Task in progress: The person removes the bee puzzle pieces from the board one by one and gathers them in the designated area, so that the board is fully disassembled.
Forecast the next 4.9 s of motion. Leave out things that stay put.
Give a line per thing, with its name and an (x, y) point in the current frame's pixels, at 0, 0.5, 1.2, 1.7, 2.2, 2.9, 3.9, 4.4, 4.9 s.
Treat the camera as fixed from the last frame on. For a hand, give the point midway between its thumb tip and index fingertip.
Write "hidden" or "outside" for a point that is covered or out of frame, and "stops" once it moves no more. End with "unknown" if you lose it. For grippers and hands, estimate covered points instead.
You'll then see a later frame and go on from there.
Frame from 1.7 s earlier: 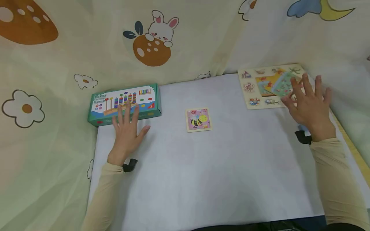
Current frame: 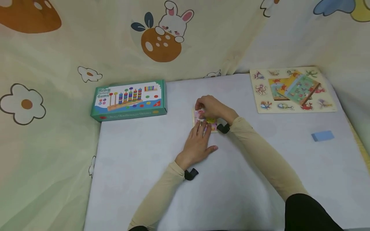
pink corner puzzle piece with red flower: (199, 114) (199, 114) (199, 112) (205, 106) (226, 94) stops
right hand: (200, 114) (200, 114) (199, 114) (207, 105) (228, 93) (227, 94) (208, 109) (204, 115) (204, 115)

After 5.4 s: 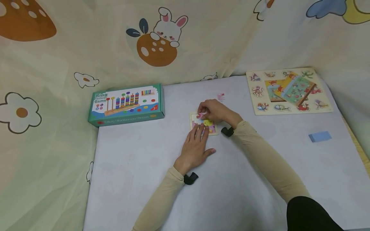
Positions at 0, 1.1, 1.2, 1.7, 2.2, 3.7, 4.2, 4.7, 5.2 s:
pink edge puzzle piece: (202, 116) (209, 109) (210, 108) (215, 102) (227, 96) (231, 96) stops
right hand: (202, 116) (210, 108) (211, 107) (215, 103) (227, 97) (233, 95) (221, 101) (211, 115) (211, 116)

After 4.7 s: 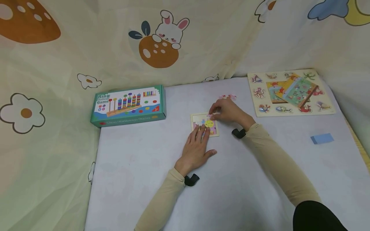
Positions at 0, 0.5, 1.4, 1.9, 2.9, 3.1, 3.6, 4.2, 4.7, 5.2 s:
pink corner puzzle piece with yellow patch: (210, 117) (211, 117) (211, 117) (212, 115) (239, 96) (243, 96) stops
right hand: (212, 116) (212, 117) (213, 117) (213, 114) (243, 94) (247, 93) (248, 94) (246, 95) (242, 94) (218, 105)

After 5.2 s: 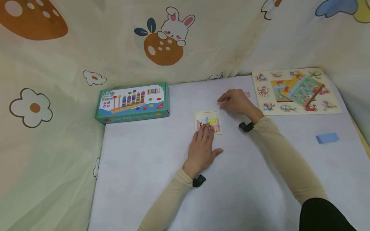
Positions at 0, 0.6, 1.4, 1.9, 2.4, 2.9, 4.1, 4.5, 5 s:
pink puzzle piece with bee tail: (201, 123) (201, 123) (201, 122) (201, 121) (204, 112) (214, 106) (230, 106) stops
right hand: (221, 103) (205, 117) (204, 121) (204, 121) (207, 109) (216, 104) (232, 105) stops

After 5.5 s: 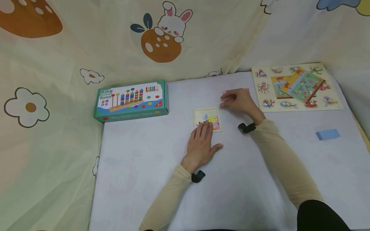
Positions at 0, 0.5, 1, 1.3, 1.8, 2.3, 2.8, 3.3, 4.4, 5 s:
puzzle piece with bee stripes and wing: (207, 119) (207, 119) (207, 121) (207, 121) (207, 121) (207, 121) (207, 121) (207, 120) (208, 119) (218, 107)
right hand: (224, 102) (209, 109) (208, 115) (208, 115) (208, 115) (207, 116) (207, 115) (206, 115) (208, 116) (217, 102)

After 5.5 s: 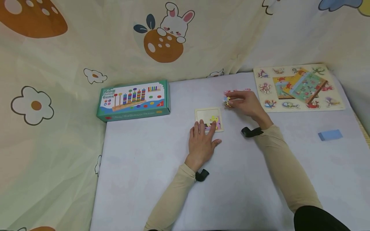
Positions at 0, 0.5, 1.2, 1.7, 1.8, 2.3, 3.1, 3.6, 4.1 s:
puzzle piece with bee stripes and wing: (227, 101) (238, 97) (240, 100) stops
right hand: (230, 99) (242, 95) (245, 100) (245, 100) (245, 101) (244, 100) (218, 118) (218, 119) (221, 116)

